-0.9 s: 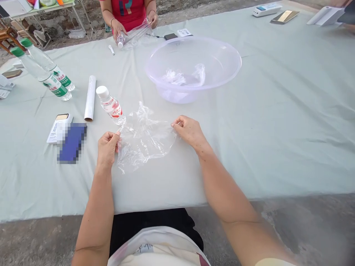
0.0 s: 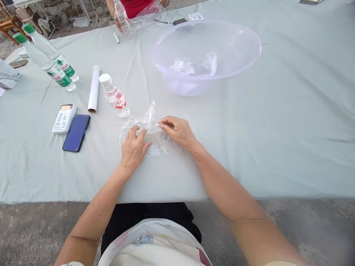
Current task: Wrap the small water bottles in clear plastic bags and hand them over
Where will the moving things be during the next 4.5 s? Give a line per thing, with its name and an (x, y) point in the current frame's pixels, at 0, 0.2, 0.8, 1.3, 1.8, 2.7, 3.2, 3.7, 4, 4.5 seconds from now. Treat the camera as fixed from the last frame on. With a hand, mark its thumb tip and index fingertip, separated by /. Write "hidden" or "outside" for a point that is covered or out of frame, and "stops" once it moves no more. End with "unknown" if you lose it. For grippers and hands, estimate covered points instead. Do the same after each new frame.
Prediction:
small water bottle with red label: (115, 97) (115, 97) (115, 97) (115, 97) (119, 92) (150, 131) stops
clear plastic wrap sheet: (149, 134) (149, 138) (143, 145) (138, 147) (137, 147) (137, 148) (134, 146) (128, 145) (131, 150) (129, 148)
left hand: (147, 141)/(146, 133) (148, 148)/(138, 131) (138, 159)/(124, 129) (134, 164)/(125, 133) (135, 166)/(125, 132) (137, 161)/(123, 133) (133, 159)/(120, 132) (88, 129)/(80, 121) (145, 106)/(151, 98) (141, 104)/(145, 105)
right hand: (161, 125)/(158, 126) (171, 118)/(170, 120) (171, 112)/(170, 110) (160, 107)/(159, 99) (112, 105)/(118, 95) (142, 132)/(158, 116) (164, 130)/(171, 127) (164, 135)/(166, 140) (156, 141)/(163, 137) (152, 148)/(159, 138)

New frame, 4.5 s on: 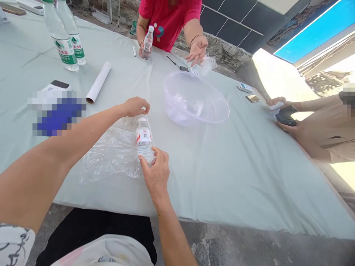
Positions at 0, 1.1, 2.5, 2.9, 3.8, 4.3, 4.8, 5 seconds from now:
small water bottle with red label: (145, 141) (113, 143) (146, 141) (162, 129) (142, 69) (165, 45) stops
small water bottle with red label: (147, 43) (147, 43) (147, 43) (147, 43) (147, 43) (135, 68) (132, 78) (130, 97)
clear plastic wrap sheet: (118, 149) (87, 155) (146, 143) (166, 128) (140, 66) (165, 45) stops
left hand: (143, 112)/(145, 115) (107, 121)/(115, 121) (119, 138)/(122, 140) (124, 114)/(132, 123) (131, 126)/(128, 115) (131, 127)/(129, 115) (134, 129)/(136, 120) (143, 137)/(149, 137)
right hand: (142, 156)/(150, 149) (112, 156)/(118, 140) (172, 126)/(160, 121) (173, 127)/(168, 132) (146, 60)/(151, 63) (128, 58)/(128, 42) (127, 78)/(126, 72) (124, 88)/(127, 83)

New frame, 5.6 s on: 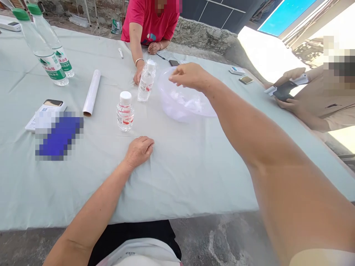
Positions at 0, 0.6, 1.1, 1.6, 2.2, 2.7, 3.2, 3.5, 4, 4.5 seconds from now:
clear plastic wrap sheet: hidden hidden hidden (193, 104) (153, 151) (168, 145) (153, 150) (153, 149) (156, 154) (159, 150)
left hand: (150, 145)/(154, 146) (149, 144)/(153, 145) (148, 143)/(153, 144) (148, 144)/(152, 144) (152, 137)/(149, 141) (128, 124)/(136, 128) (157, 146)/(147, 130) (150, 144)/(146, 137) (145, 140)/(143, 133) (165, 157)/(156, 154)
right hand: (166, 83)/(170, 83) (194, 107)/(196, 99) (209, 81)/(207, 80) (195, 100)/(193, 98) (153, 144)/(154, 149) (169, 142)/(171, 147) (158, 158)/(156, 163) (167, 150)/(167, 150) (163, 145)/(163, 146) (158, 157)/(157, 137)

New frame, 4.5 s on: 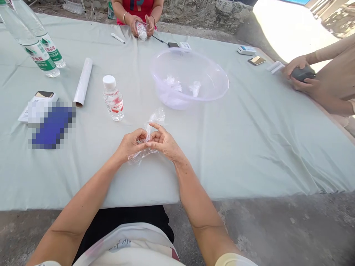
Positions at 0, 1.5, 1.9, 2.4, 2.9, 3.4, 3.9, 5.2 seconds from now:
small water bottle with red label: (113, 99) (113, 99) (113, 99) (113, 101) (143, 120) (143, 192) (148, 146) (152, 143)
clear plastic wrap sheet: (149, 137) (123, 150) (133, 156) (127, 156) (126, 158) (126, 153) (125, 155) (125, 156)
left hand: (154, 144)/(147, 142) (115, 162)/(120, 146) (102, 180)/(110, 145) (98, 182)/(113, 145) (97, 181)/(114, 145) (97, 177)/(114, 144) (96, 177)/(113, 144) (139, 116)/(141, 116)
right hand: (146, 144)/(148, 125) (135, 155)/(130, 137) (148, 148)/(147, 130) (110, 118)/(119, 92) (136, 116)/(141, 120) (141, 194)/(143, 189) (142, 146)/(149, 145) (168, 157)/(168, 161)

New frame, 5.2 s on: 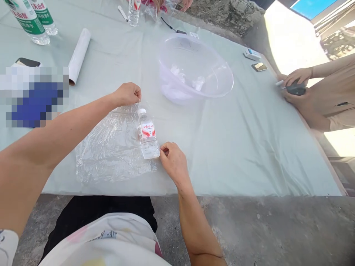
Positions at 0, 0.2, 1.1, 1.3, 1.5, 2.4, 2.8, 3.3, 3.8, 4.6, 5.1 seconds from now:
small water bottle with red label: (148, 134) (148, 134) (136, 141) (124, 138) (117, 142) (74, 148) (46, 160) (52, 142) (139, 108) (135, 88) (126, 76)
clear plastic wrap sheet: (118, 144) (116, 143) (99, 158) (93, 157) (84, 158) (55, 155) (32, 159) (50, 142) (139, 107) (133, 87) (126, 76)
left hand: (136, 103)/(139, 103) (133, 99)/(134, 98) (136, 127)/(136, 132) (113, 133)/(121, 132) (101, 136)/(112, 133) (64, 142)/(73, 139) (70, 174)/(46, 156) (33, 154)/(34, 146) (107, 96)/(117, 106) (137, 117)/(133, 114) (122, 100)/(125, 101)
right hand: (162, 150)/(161, 153) (161, 148)/(161, 152) (140, 157)/(142, 154) (126, 167)/(120, 164) (114, 178)/(104, 176) (64, 181)/(70, 165) (32, 142)/(30, 153) (79, 119)/(78, 116) (162, 95)/(160, 104) unknown

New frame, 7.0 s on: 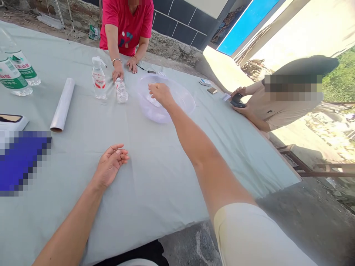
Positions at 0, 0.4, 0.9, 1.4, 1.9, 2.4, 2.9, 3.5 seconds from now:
clear plastic wrap sheet: hidden hidden (145, 131) (123, 155) (124, 161) (122, 160) (125, 160) (125, 164)
left hand: (122, 149)/(123, 146) (122, 149)/(124, 146) (114, 146)/(124, 146) (114, 150)/(116, 152) (120, 153)/(118, 156) (114, 150)/(110, 156) (118, 156)/(114, 153) (130, 167)/(138, 166)

